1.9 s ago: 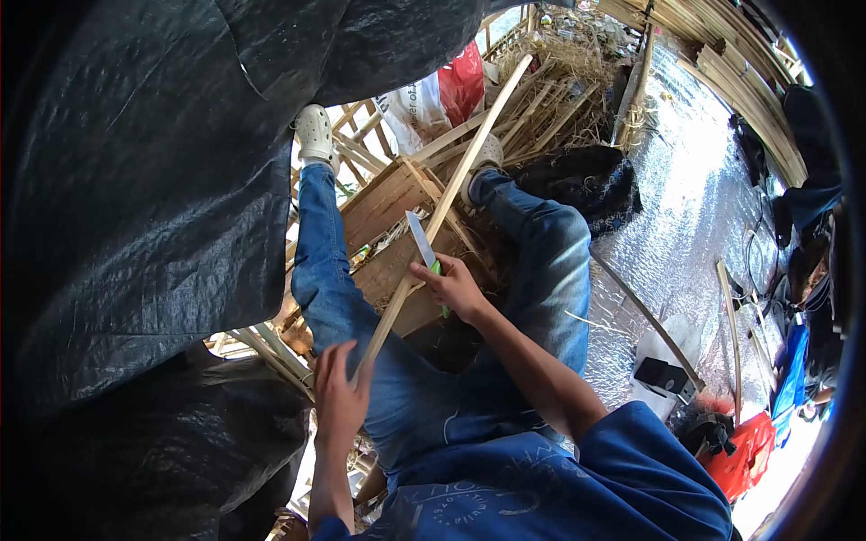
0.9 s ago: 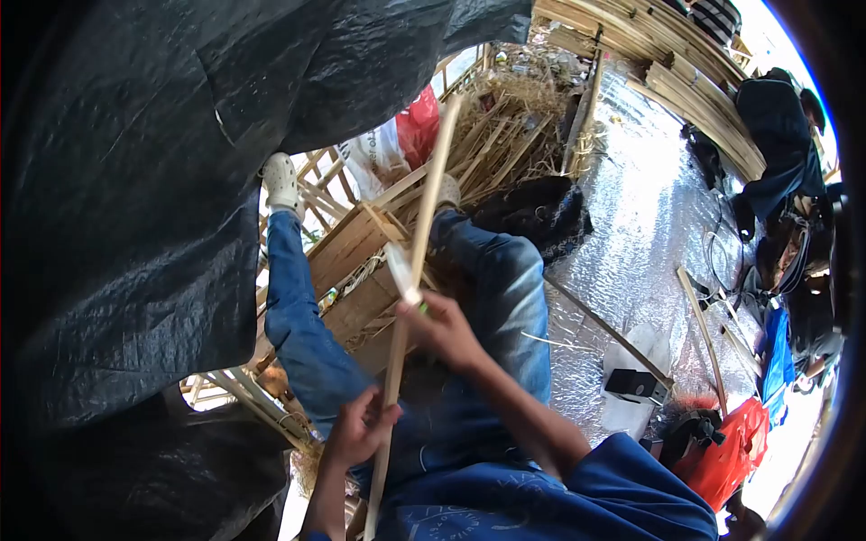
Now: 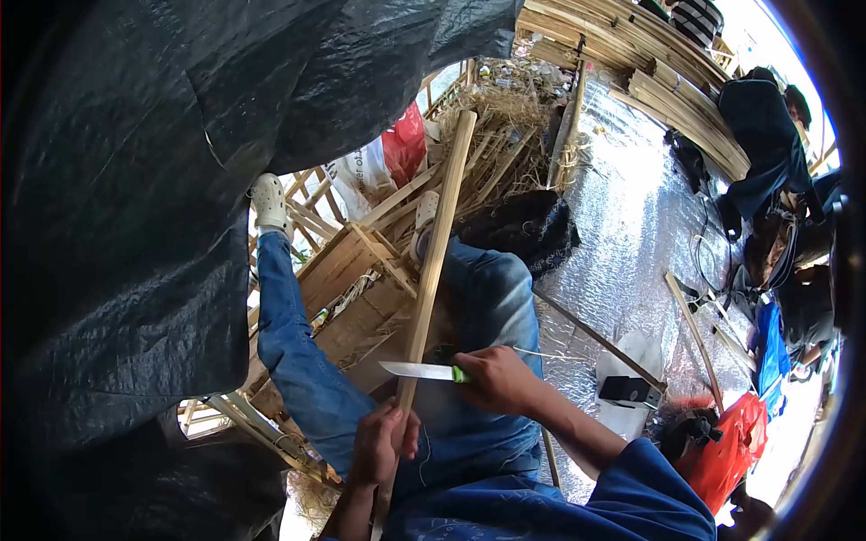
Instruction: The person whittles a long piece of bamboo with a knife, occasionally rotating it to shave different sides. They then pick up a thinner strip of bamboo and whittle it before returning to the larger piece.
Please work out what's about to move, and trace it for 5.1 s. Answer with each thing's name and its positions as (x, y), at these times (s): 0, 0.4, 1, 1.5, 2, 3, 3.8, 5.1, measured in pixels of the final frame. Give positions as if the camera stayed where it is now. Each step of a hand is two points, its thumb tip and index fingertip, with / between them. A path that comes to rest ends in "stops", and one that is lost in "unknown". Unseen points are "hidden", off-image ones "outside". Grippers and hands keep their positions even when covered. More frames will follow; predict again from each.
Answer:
long bamboo strip: (421, 322) (440, 314) (440, 321) (426, 335) (427, 328) (436, 364) (402, 359) (413, 368)
knife with green handle: (447, 373) (445, 401) (480, 240) (513, 214) (422, 413) (507, 134) (420, 369) (436, 298)
left hand: (398, 400)/(414, 416) (416, 431)/(419, 423) (410, 425)/(428, 447) (398, 423)/(415, 443) (406, 422)/(416, 424) (402, 435)/(411, 447) (395, 434)/(404, 443) (411, 444)/(414, 450)
right hand: (457, 385)/(452, 363) (451, 392)/(457, 387) (486, 219)/(489, 209) (508, 220)/(510, 227) (435, 404)/(430, 390) (502, 158)/(507, 167) (423, 362)/(432, 355) (463, 276)/(471, 275)

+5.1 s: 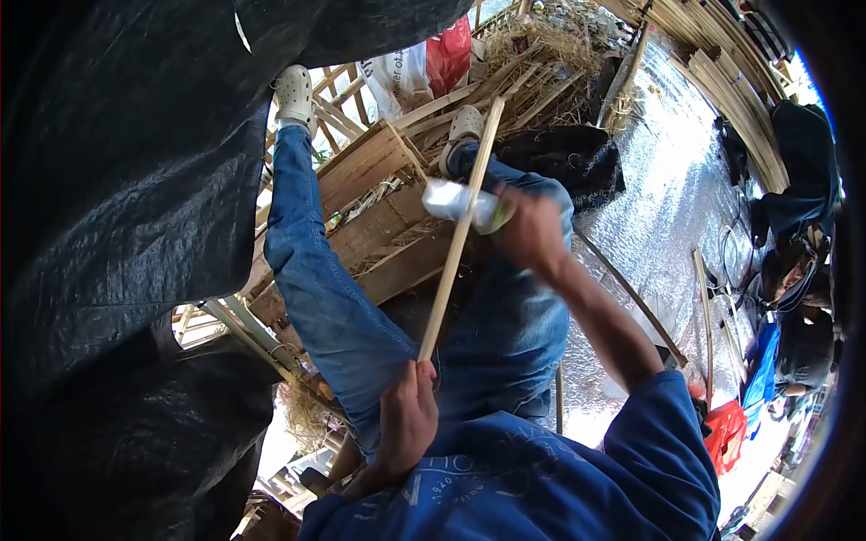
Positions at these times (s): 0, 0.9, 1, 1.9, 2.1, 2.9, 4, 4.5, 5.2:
long bamboo strip: (445, 284) (422, 290) (419, 279) (399, 293) (391, 294) (395, 313) (378, 328) (393, 330) (410, 285)
knife with green handle: (479, 210) (422, 323) (419, 321) (410, 294) (402, 280) (423, 292) (394, 200) (425, 198) (442, 186)
left hand: (430, 372)/(431, 380) (411, 358)/(408, 357) (406, 364)/(407, 364) (394, 339)/(395, 346) (392, 329)/(394, 337) (386, 367)/(394, 380) (380, 377)/(386, 388) (384, 382)/(392, 396) (407, 313)/(414, 324)
right hand: (513, 191)/(521, 192) (433, 317)/(432, 305) (429, 300)/(435, 293) (424, 299)/(428, 293) (420, 276)/(426, 274) (436, 297)/(436, 292) (412, 206)/(417, 204) (436, 210)/(445, 205) (449, 204)/(452, 195)

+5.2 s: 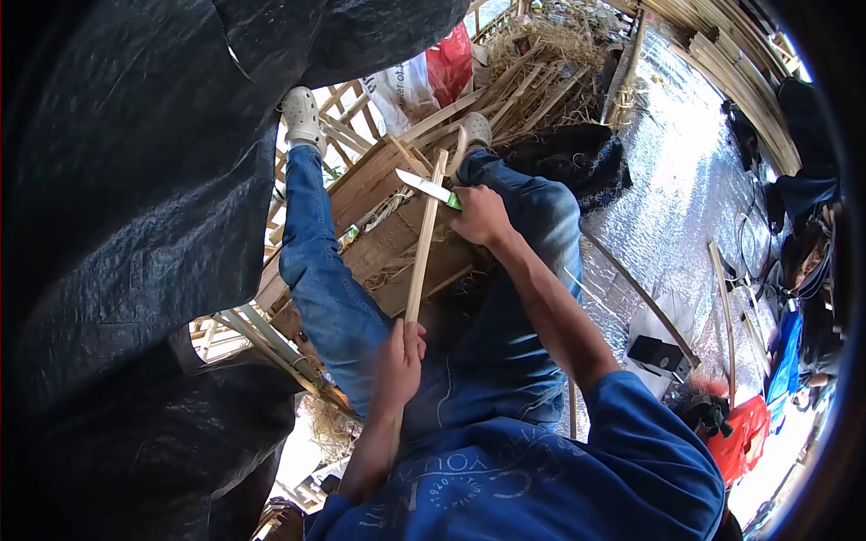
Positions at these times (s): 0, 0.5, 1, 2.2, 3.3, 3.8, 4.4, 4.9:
long bamboo strip: (415, 295) (417, 283) (426, 292) (418, 290) (422, 305) (431, 313) (424, 310) (399, 309)
knife with green handle: (445, 196) (420, 320) (510, 154) (479, 205) (511, 149) (469, 195) (432, 293) (414, 183)
left hand: (412, 321)/(421, 333) (408, 334)/(417, 349) (417, 331)/(427, 351) (409, 335)/(423, 357) (418, 344)/(425, 356) (431, 354)/(429, 358) (424, 350)/(422, 354) (403, 335)/(403, 341)
right hand: (453, 213)/(456, 204) (447, 303)/(443, 289) (507, 162)/(510, 163) (485, 213)/(488, 209) (508, 163)/(517, 163) (490, 204)/(494, 200) (455, 285)/(457, 277) (434, 181)/(440, 179)

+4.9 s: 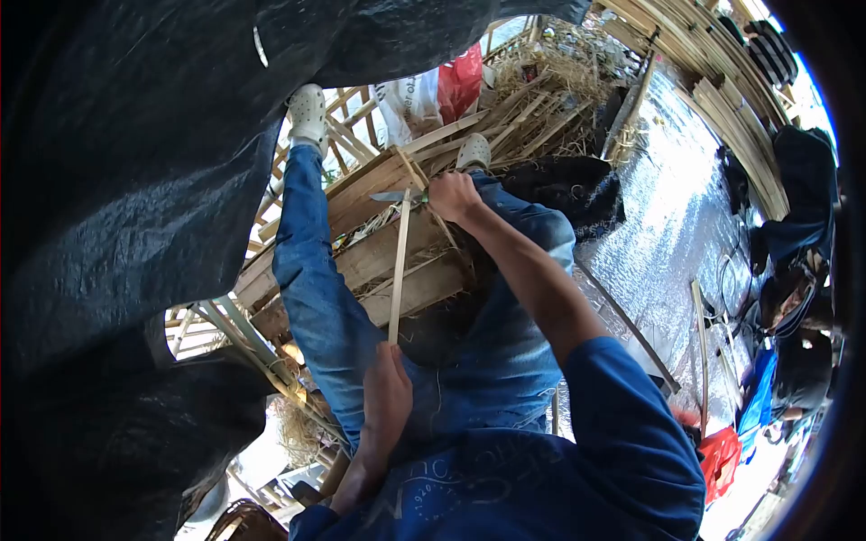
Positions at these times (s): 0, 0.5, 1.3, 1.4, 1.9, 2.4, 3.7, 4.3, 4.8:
long bamboo strip: (395, 322) (385, 347) (402, 338) (415, 341) (391, 325) (403, 315) (429, 301) (439, 302) (461, 305)
knife with green handle: (417, 197) (413, 219) (450, 217) (510, 132) (478, 217) (455, 191) (495, 187) (444, 292) (536, 157)
left hand: (398, 348)/(396, 355) (385, 369)/(386, 375) (402, 376)/(402, 382) (406, 380)/(406, 387) (384, 363)/(396, 379) (390, 355)/(402, 373) (420, 321)/(432, 331) (426, 325)/(437, 347) (446, 333)/(451, 358)
right hand: (437, 198)/(443, 197) (430, 227)/(438, 220) (464, 232)/(469, 228) (506, 158)/(512, 160) (473, 219)/(484, 226) (428, 199)/(426, 188) (468, 187)/(458, 172) (460, 298)/(461, 285) (526, 160)/(532, 171)

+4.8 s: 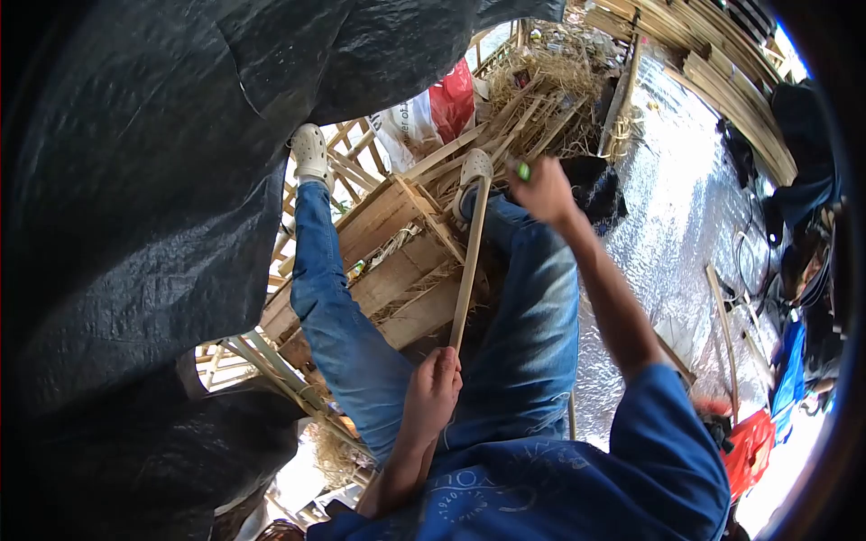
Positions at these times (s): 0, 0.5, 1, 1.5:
long bamboo strip: (459, 322) (441, 321) (423, 343) (426, 328)
knife with green handle: (521, 169) (468, 269) (452, 241) (474, 272)
left hand: (447, 350)/(455, 372) (432, 350)/(441, 371) (424, 368)/(432, 381) (424, 353)/(434, 370)
right hand: (510, 174)/(519, 183) (476, 260)/(476, 257) (483, 229)/(486, 228) (481, 275)/(476, 259)

